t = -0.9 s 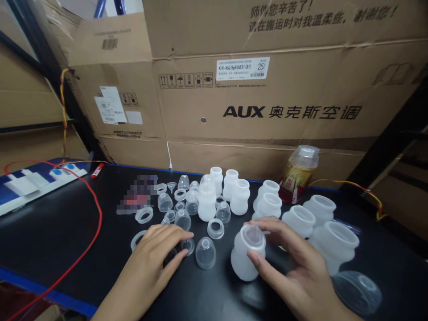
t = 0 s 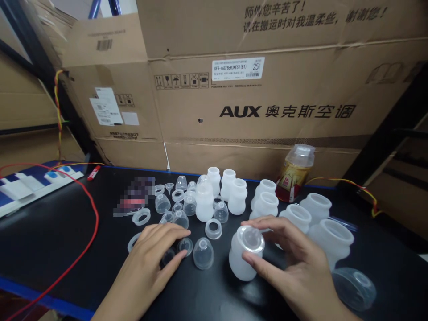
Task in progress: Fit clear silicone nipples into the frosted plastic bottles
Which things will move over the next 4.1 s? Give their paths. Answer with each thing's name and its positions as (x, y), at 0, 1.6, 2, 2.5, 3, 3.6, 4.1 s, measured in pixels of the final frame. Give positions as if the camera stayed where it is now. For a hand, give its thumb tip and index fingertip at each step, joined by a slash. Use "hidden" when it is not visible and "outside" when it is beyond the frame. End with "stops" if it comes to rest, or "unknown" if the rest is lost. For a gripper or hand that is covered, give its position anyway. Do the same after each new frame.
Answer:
frosted plastic bottle: (245, 255) (247, 249) (245, 245) (251, 290) (246, 289) (240, 288) (265, 249)
clear silicone nipple: (250, 238) (206, 289) (206, 289) (206, 289) (210, 279) (213, 269) (238, 263)
translucent plastic collar ring: (136, 243) (136, 243) (141, 239) (127, 248) (123, 253) stops
left hand: (180, 247)/(188, 238) (173, 275)/(175, 251) (152, 252)/(144, 245) (140, 244)/(134, 235) (142, 246)/(134, 247) stops
right hand: (246, 245)/(252, 233) (245, 246)/(243, 224) (238, 252)/(236, 227) (237, 318)/(230, 271) unknown

